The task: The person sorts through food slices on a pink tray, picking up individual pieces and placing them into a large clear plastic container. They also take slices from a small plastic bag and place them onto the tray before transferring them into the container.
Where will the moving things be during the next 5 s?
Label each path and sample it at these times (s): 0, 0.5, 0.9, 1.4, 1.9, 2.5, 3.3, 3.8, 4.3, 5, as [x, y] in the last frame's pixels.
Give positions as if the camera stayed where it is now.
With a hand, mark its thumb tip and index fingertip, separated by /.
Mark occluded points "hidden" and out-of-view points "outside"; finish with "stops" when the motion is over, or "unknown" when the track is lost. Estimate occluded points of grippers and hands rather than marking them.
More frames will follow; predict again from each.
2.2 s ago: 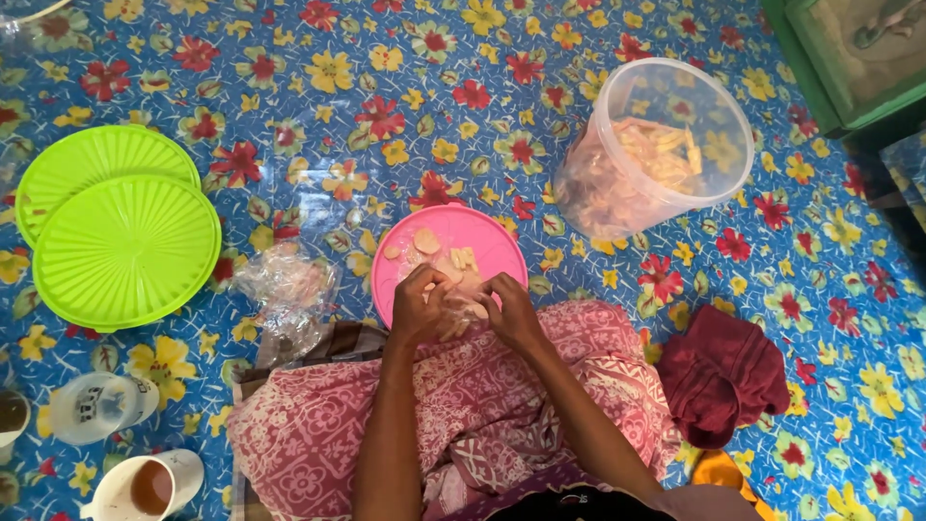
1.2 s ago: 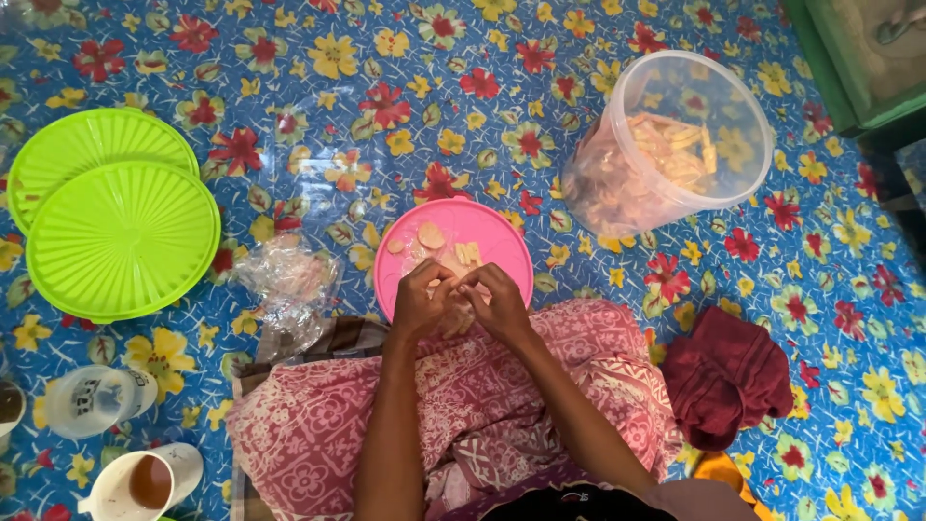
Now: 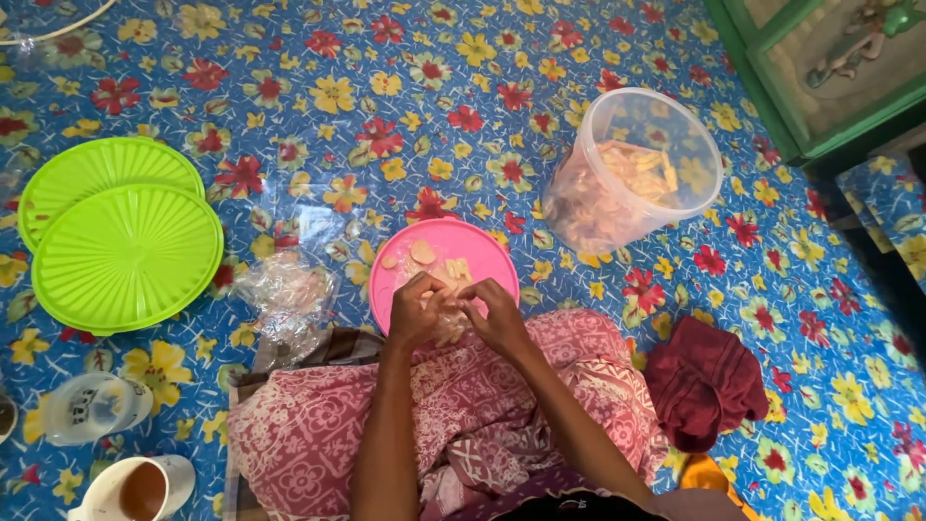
small clear packet of food slices: [451, 310] [451, 308] [454, 304] [454, 301] [450, 302] [453, 304] [452, 307] [450, 306] [454, 304] [479, 281]
left hand: [450, 291]/[446, 294] [454, 288]/[449, 293] [444, 280]/[440, 283] [442, 276]/[438, 279] [452, 283]/[447, 288] [443, 282]/[437, 285] [451, 290]/[447, 294] [449, 286]/[443, 289] [444, 279]/[440, 282] [428, 268]/[434, 270]
right hand: [459, 304]/[461, 298] [455, 298]/[458, 297] [462, 298]/[466, 297] [468, 295]/[471, 294] [451, 292]/[453, 289] [463, 302]/[467, 301] [455, 303]/[458, 298] [455, 298]/[459, 297] [466, 302]/[470, 301] [504, 281]/[507, 279]

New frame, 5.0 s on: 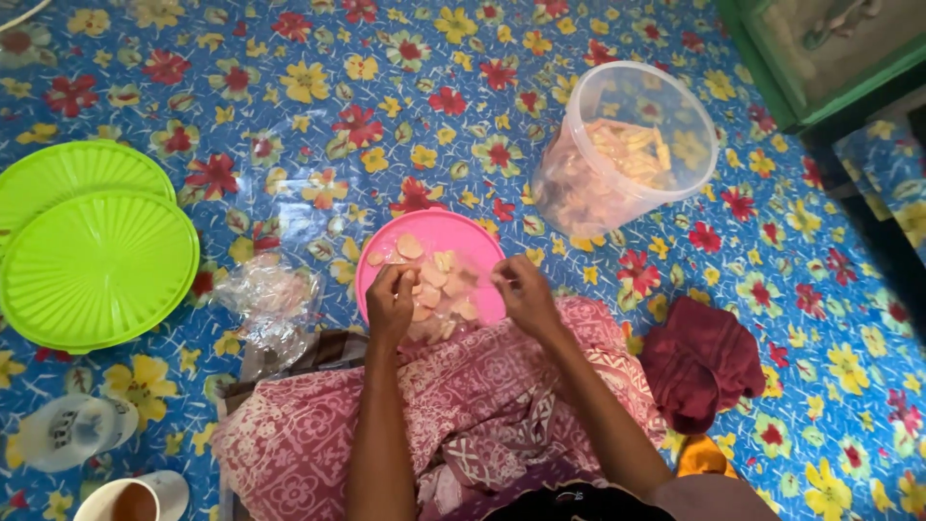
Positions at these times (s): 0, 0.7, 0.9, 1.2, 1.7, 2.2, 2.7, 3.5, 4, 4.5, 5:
small clear packet of food slices: [466, 279] [651, 167] [654, 116] hidden hidden hidden hidden hidden hidden hidden hidden
small clear packet of food slices: hidden hidden hidden hidden [462, 304] [446, 309] [446, 302] [442, 286] [435, 295] [445, 294] [451, 299]
left hand: [411, 271]/[418, 272] [411, 278]/[417, 273] [412, 276]/[417, 272] [408, 272]/[413, 268] [389, 264]/[389, 255] [392, 267]/[393, 259] [396, 273]/[397, 266] [431, 278]/[426, 266] [437, 279]/[434, 281] stops
right hand: [492, 278]/[494, 276] [693, 161]/[696, 165] [700, 117]/[703, 117] [655, 136]/[668, 121] [494, 263]/[487, 249] [445, 321]/[445, 296] [456, 298]/[451, 290] [457, 269]/[456, 264] [439, 284]/[440, 280] [450, 282]/[452, 282] [462, 287]/[464, 285]

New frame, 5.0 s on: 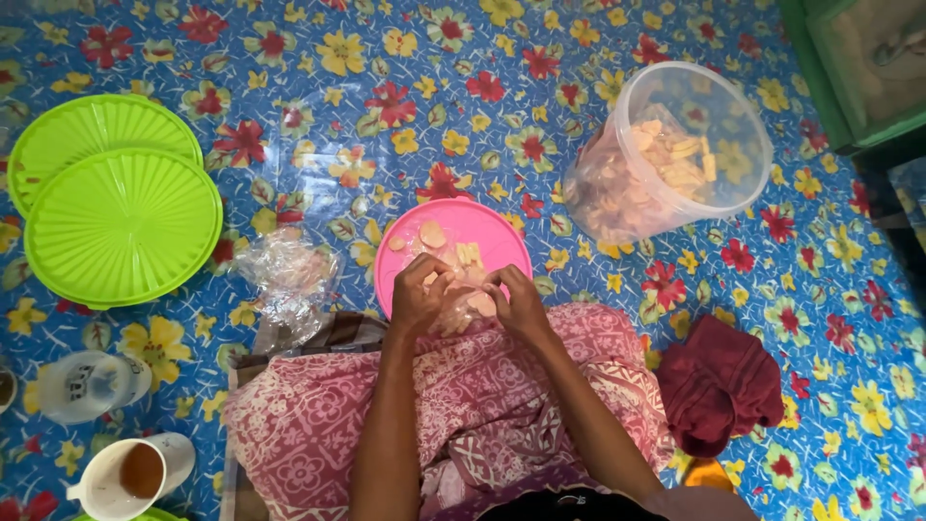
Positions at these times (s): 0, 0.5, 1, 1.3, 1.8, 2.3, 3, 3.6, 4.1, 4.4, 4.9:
right hand: [483, 286]/[486, 284] [459, 291]/[462, 286] [471, 292]/[474, 293] [480, 293]/[485, 293] [465, 287]/[467, 283] [465, 281]/[467, 281] [464, 291]/[466, 284] [472, 297]/[476, 297] stops

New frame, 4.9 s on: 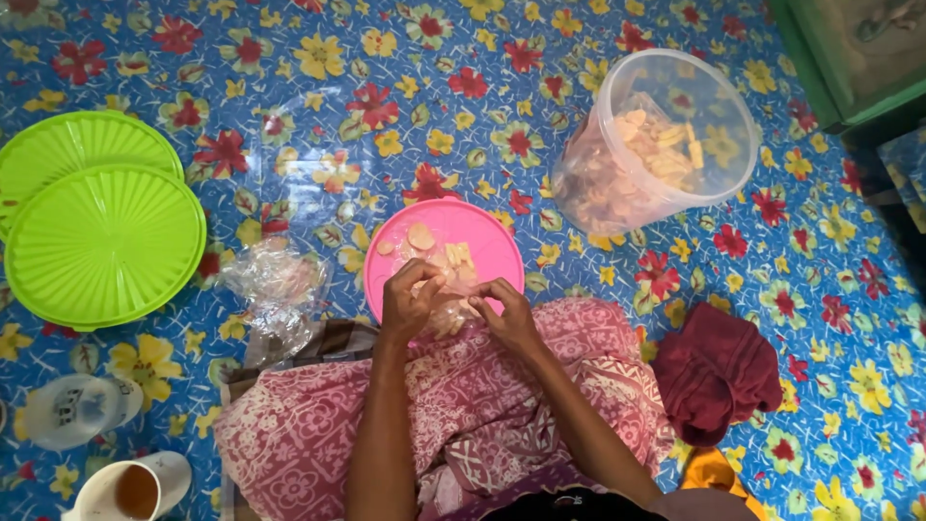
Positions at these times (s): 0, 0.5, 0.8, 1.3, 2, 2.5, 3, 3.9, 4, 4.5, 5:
small clear packet of food slices: [459, 301] [465, 295] [484, 292] [672, 206] hidden hidden hidden hidden hidden hidden hidden
small clear packet with a round slice: hidden hidden [475, 307] [475, 307] [475, 307] [475, 307] [475, 307] [475, 307] [475, 307] [467, 303] [443, 295]
left hand: [444, 276]/[442, 279] [442, 268]/[444, 275] [427, 268]/[436, 263] [428, 270]/[432, 263] [426, 267]/[431, 261] [403, 267]/[401, 259] [410, 311]/[412, 301] [427, 317]/[425, 304] [429, 318]/[426, 304] [429, 311]/[426, 297] [428, 305]/[424, 298]
right hand: [471, 301]/[473, 296] [473, 297]/[477, 297] [514, 291]/[513, 286] [708, 194]/[714, 200] [710, 141]/[711, 127] [534, 301]/[531, 290] [516, 309]/[512, 296] [502, 324]/[501, 307] [496, 323]/[496, 307] [480, 313]/[476, 296] [456, 307]/[450, 288]

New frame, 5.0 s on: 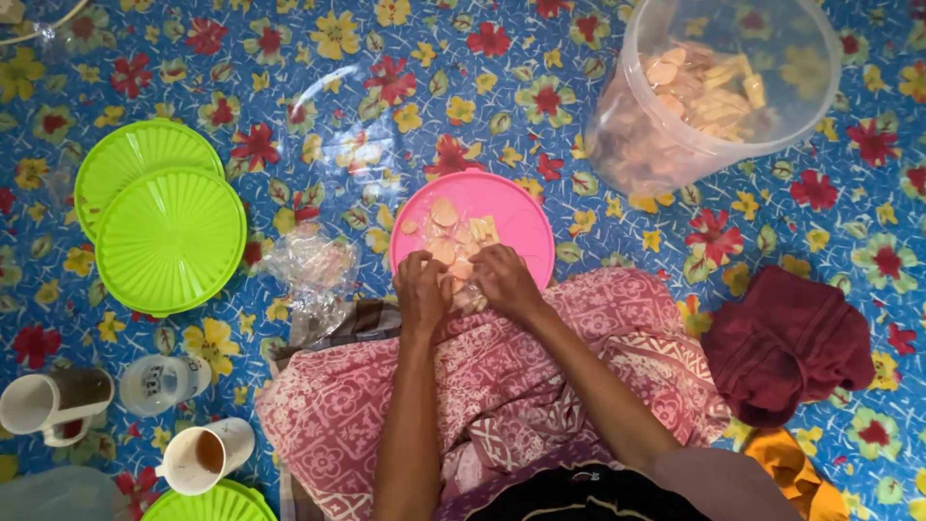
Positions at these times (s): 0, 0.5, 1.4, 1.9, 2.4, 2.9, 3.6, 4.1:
small clear packet with a round slice: [470, 268] [460, 264] [476, 278] [473, 282] [478, 278] [485, 277] [475, 279] [485, 280]
clear plastic bag of pale slices: [460, 271] [451, 274] [465, 293] [463, 297] [466, 289] [465, 283] [465, 288] [464, 291]
left hand: [450, 280]/[445, 273] [421, 256]/[420, 255] [466, 278]/[464, 276] [467, 281]/[462, 281] [464, 276]/[459, 281] [458, 266]/[453, 272] [463, 271]/[461, 276] [453, 273]/[451, 279]
right hand: [478, 280]/[470, 261] [471, 261]/[470, 233] [478, 276]/[478, 270] [471, 280]/[472, 275] [483, 273]/[483, 270] [496, 264]/[500, 261] [477, 273]/[477, 269] [495, 277]/[497, 274]

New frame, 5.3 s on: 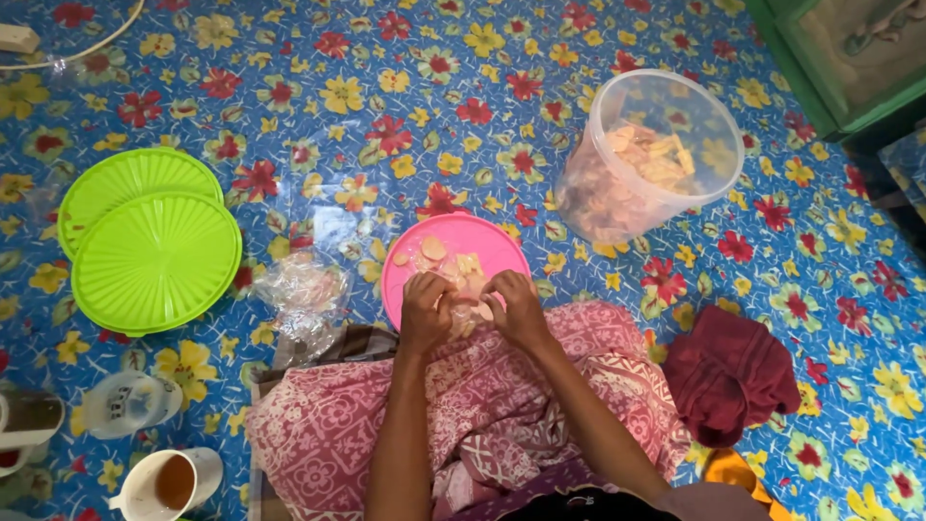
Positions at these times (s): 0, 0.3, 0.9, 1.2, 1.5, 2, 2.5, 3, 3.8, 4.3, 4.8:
small clear packet with a round slice: [472, 305] [475, 302] [479, 294] [506, 279] [561, 254] [687, 149] hidden hidden hidden hidden hidden
left hand: [455, 291]/[454, 295] [457, 287]/[453, 293] [458, 280]/[459, 281] [449, 280]/[452, 273] [445, 285]/[448, 276] [443, 285]/[447, 275] [444, 279]/[447, 273] [434, 282]/[437, 272] [446, 314]/[445, 298] [448, 312]/[445, 290] [448, 309]/[445, 288]
right hand: [483, 298]/[485, 295] [487, 295]/[491, 292] [495, 291]/[498, 289] [529, 283]/[531, 282] [591, 263]/[592, 262] [741, 142]/[744, 147] [672, 136]/[673, 128] [509, 304]/[505, 289] [502, 309]/[494, 294] [482, 304]/[478, 295] [472, 305]/[468, 287]

